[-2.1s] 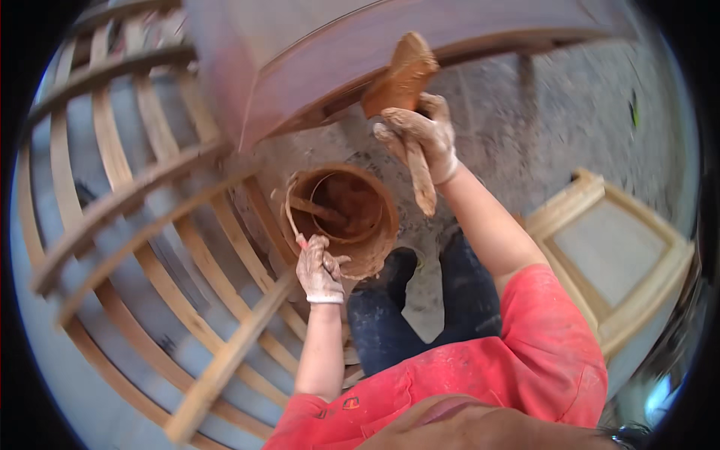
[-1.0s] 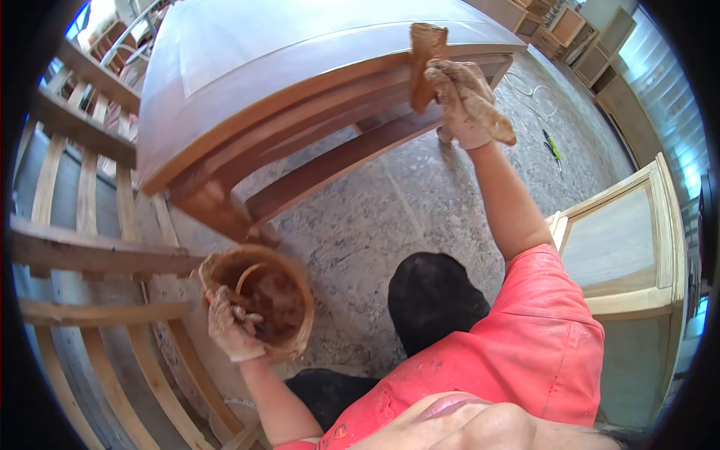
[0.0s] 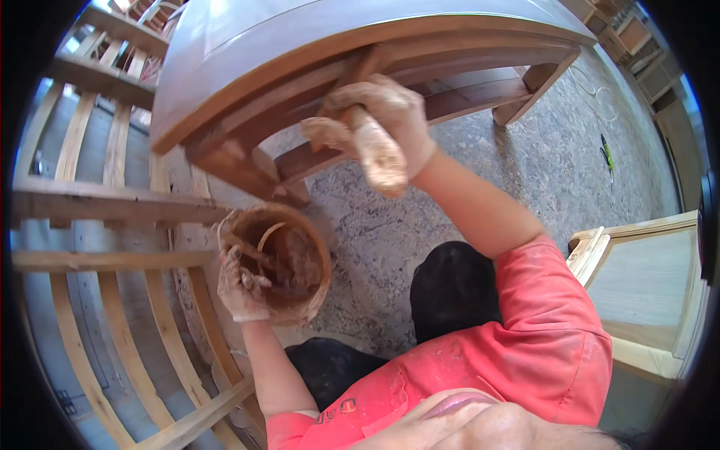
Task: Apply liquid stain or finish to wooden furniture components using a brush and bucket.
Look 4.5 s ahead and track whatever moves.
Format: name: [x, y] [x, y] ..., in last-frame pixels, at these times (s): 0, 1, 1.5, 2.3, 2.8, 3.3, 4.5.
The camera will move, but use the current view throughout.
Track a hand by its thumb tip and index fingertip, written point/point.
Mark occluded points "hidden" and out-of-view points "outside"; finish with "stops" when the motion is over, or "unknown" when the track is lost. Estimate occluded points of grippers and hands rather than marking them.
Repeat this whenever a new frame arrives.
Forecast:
wide wooden-handled stain brush: [362, 112] [293, 208] [328, 209] [285, 185] [298, 165] [311, 170] [338, 239]
stain-covered bucket: [276, 264] [239, 336] [245, 335] [274, 291] [280, 285] stops
left hand: [231, 260]/[237, 249] [202, 327]/[206, 313] [206, 337]/[207, 319] [230, 287]/[233, 276] [237, 287]/[236, 273] [241, 283]/[241, 271] [242, 280]/[239, 263]
right hand: [323, 129]/[336, 111] [304, 214]/[295, 212] [320, 209]/[321, 201] [270, 201]/[258, 189] [296, 155]/[291, 154] [301, 165]/[297, 165] [345, 224]/[339, 229]

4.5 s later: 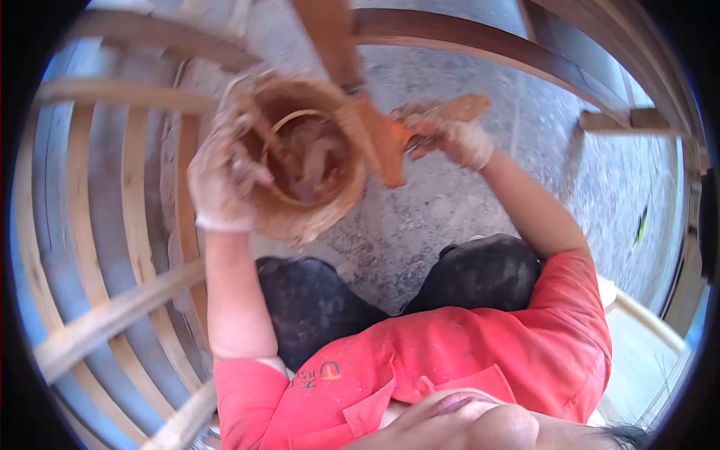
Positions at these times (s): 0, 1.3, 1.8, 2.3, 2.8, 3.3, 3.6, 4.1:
wide wooden-handled stain brush: [396, 135] [431, 81] [582, 126] [610, 129] [626, 157] [609, 155] [669, 169] [610, 151]
stain-covered bucket: [298, 157] [292, 138] [284, 147] stops
left hand: [244, 136]/[249, 113] [201, 120]/[209, 104] [197, 111]/[206, 99] stops
right hand: [415, 122]/[402, 125] [437, 109]/[435, 100] [575, 128]/[578, 123] [599, 133]/[601, 130] [618, 141]/[615, 134] [619, 157]/[616, 152] [675, 163]/[676, 165] [617, 149]/[617, 151]

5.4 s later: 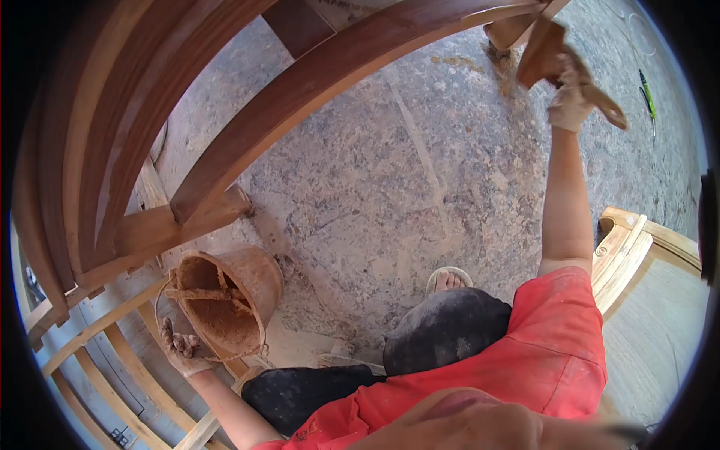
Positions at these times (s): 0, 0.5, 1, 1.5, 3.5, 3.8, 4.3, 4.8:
wide wooden-handled stain brush: [557, 65] [314, 160] [240, 175] [412, 70] [355, 195] [518, 24] [519, 4] [484, 60]
low wooden table: [146, 90] [146, 90] [146, 90] [146, 90] [226, 39] [173, 79] [178, 68] [171, 77]
left hand: [162, 328]/[163, 318] [172, 322]/[169, 309] [168, 326]/[166, 311] [169, 326]/[167, 311] [97, 286]/[95, 253] [102, 272]/[91, 248] [136, 254]/[120, 240] [131, 254]/[116, 244]
right hand: [561, 61]/[554, 51] [307, 175]/[309, 152] [225, 190]/[239, 173] [391, 60]/[393, 60] [361, 202]/[348, 164] outside [545, 34]/[537, 20] [492, 40]/[489, 33]

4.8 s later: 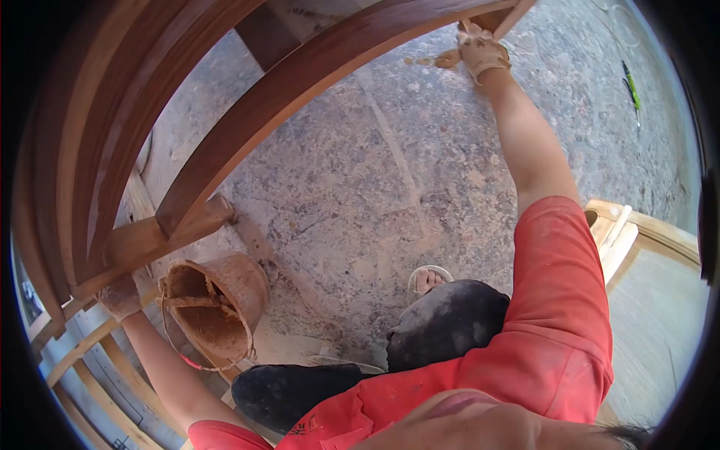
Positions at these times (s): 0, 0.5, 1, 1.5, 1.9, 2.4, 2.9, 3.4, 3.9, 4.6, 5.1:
wide wooden-handled stain brush: [454, 54] [457, 54] [413, 119] [342, 225] [323, 310] [315, 305] [312, 357] outside hidden hidden hidden
stain-covered bucket: [214, 306] [214, 306] [214, 306] [214, 306] [214, 306] [214, 306] [206, 312] [157, 430] hidden hidden hidden
low wooden table: [146, 90] [157, 79] [138, 107] [157, 84] outside outside stops
left hand: [117, 269]/[103, 259] [112, 267]/[97, 255] [122, 267]/[108, 254] [135, 270]/[135, 261] [167, 246]/[165, 208] [164, 319]/[136, 321] [168, 331]/[174, 333] [127, 442]/[131, 444] unknown
right hand: [462, 34]/[459, 26] [458, 41]/[461, 32] [418, 125]/[412, 109] [346, 228]/[343, 219] [318, 315]/[314, 299] [319, 315]/[313, 307] [318, 361]/[317, 354] outside outside unknown

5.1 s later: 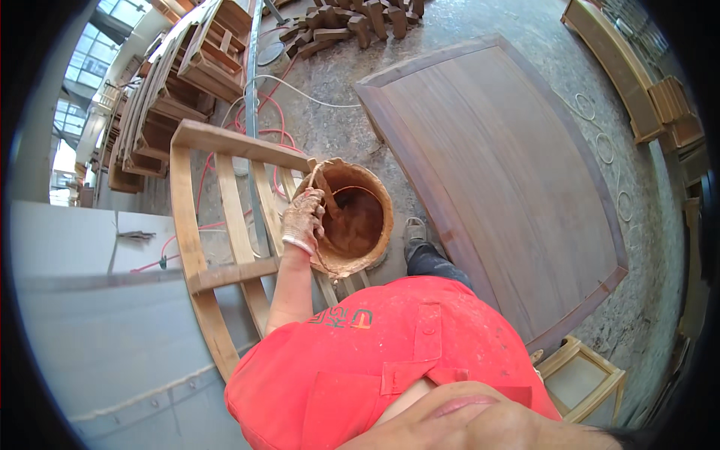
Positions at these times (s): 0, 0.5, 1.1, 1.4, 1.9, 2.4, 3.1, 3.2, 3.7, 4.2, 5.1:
wide wooden-handled stain brush: [536, 358] [523, 261] [469, 288] [460, 301] [491, 295] [543, 229] [548, 151] [531, 110] [423, 93] [425, 95] [453, 189]
stain-covered bucket: [344, 218] [322, 148] [330, 133] [336, 130] [357, 121] [368, 107] [389, 81] [397, 78] [416, 68] [412, 71] [437, 128]
left hand: [316, 195]/[321, 193] [293, 127]/[296, 127] [319, 117]/[319, 119] [324, 117]/[324, 118] [345, 100]/[345, 102] [351, 86]/[353, 87] [374, 53]/[377, 54] [380, 50]/[384, 51] [410, 45]/[414, 48] [413, 47]/[416, 52] [443, 88]/[444, 90]
right hand: [527, 284]/[533, 283] [520, 248]/[519, 254] [481, 274]/[470, 289] [476, 289]/[458, 302] [494, 288]/[468, 300] [547, 213]/[540, 226] [546, 143]/[547, 148] [532, 107]/[529, 106] [420, 83]/[421, 87] [421, 92]/[421, 97] [455, 217]/[458, 203]

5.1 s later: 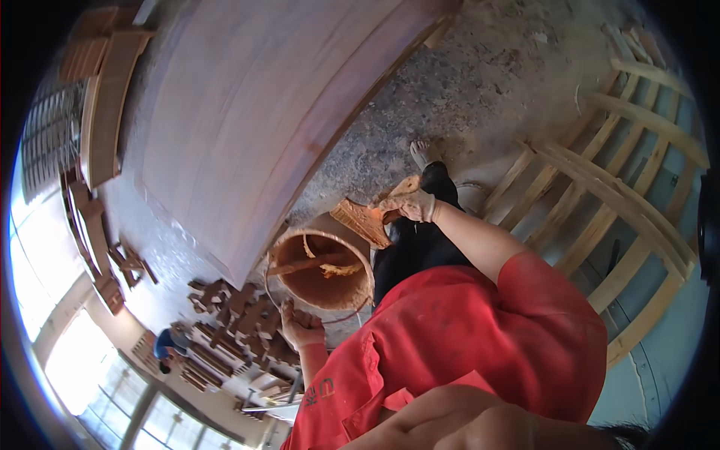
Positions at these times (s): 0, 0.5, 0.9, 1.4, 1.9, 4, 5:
wide wooden-handled stain brush: [374, 216] [441, 60] [489, 40] [342, 164] [298, 232] [291, 228] hidden
stain-covered bucket: [323, 264] [361, 212] [359, 206] [330, 254] [316, 279] [299, 269] [302, 282]
left hand: [285, 301]/[286, 300] [321, 259]/[323, 255] [326, 258]/[331, 254] [315, 295]/[319, 291] [316, 291]/[316, 289] [279, 276]/[279, 273] [283, 281]/[286, 275]
right hand: [401, 189]/[385, 201] [457, 64]/[451, 56] [475, 36]/[472, 28] [340, 181]/[337, 175] [302, 241]/[301, 240] [289, 228]/[285, 227] [283, 255]/[280, 254]

